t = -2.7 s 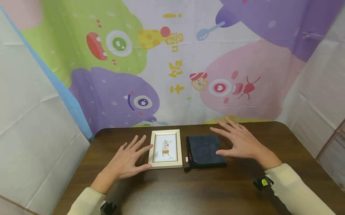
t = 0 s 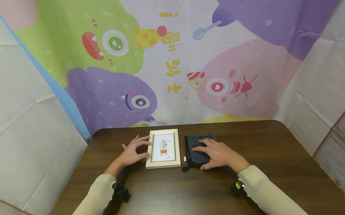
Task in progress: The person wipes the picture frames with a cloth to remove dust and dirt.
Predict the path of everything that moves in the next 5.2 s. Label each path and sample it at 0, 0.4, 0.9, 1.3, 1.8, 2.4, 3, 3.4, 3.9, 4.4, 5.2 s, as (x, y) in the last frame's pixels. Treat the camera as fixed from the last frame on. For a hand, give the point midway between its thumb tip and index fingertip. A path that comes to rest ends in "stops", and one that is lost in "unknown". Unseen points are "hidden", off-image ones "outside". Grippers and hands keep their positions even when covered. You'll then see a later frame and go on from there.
dark gray folded cloth: (200, 152) (200, 152) (200, 151) (198, 148) (198, 148) (197, 148) (196, 146) (193, 138) (190, 133) (182, 128) (177, 134)
right hand: (193, 156) (193, 156) (195, 155) (196, 153) (196, 153) (197, 150) (197, 145) (194, 135) (190, 130) (183, 126) (176, 134)

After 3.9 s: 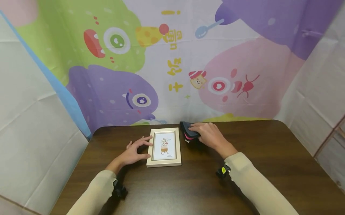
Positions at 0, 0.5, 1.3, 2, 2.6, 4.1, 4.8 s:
dark gray folded cloth: (191, 132) (183, 127) (178, 133) (177, 135) (177, 142) (179, 155) (177, 148)
right hand: (191, 129) (184, 125) (177, 133) (176, 137) (177, 144) (177, 156) (177, 149)

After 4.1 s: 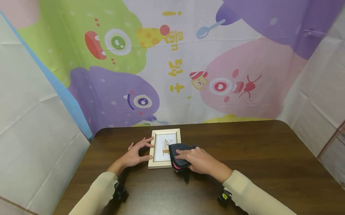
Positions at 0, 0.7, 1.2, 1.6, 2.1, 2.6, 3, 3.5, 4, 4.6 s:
dark gray folded cloth: (181, 156) (179, 149) (178, 142) (177, 137) (176, 133) (176, 134) (177, 137) (177, 142) (178, 148) (179, 156)
right hand: (179, 158) (178, 150) (177, 143) (176, 138) (176, 135) (175, 136) (175, 139) (176, 144) (177, 150) (178, 159)

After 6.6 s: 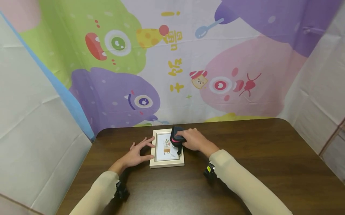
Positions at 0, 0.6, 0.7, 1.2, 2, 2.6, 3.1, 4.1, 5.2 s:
dark gray folded cloth: (178, 137) (177, 134) (179, 131) (186, 132) (187, 134) (187, 136) (187, 140) (189, 150) (189, 155)
right hand: (176, 138) (177, 135) (178, 131) (182, 126) (184, 126) (184, 128) (185, 132) (186, 143) (186, 148)

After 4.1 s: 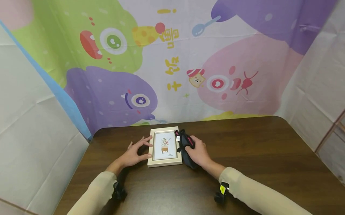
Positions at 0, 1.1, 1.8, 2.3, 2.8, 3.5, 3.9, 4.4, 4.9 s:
dark gray folded cloth: (187, 149) (187, 154) (187, 152) (186, 147) (186, 143) (184, 137) (183, 135) stops
right hand: (184, 142) (184, 147) (183, 144) (183, 140) (182, 136) (182, 131) stops

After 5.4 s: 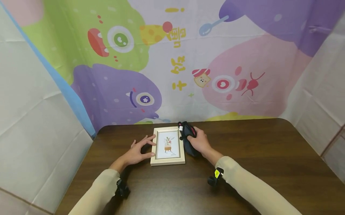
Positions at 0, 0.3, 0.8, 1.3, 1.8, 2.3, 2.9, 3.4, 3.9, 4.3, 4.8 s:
dark gray folded cloth: (188, 139) (189, 141) (190, 147) (191, 152) (191, 152) (191, 151) (189, 144) (188, 140) (187, 135) (188, 135) (190, 133)
right hand: (186, 133) (186, 136) (187, 141) (187, 146) (187, 146) (187, 144) (186, 138) (186, 133) (185, 129) (186, 128) (189, 127)

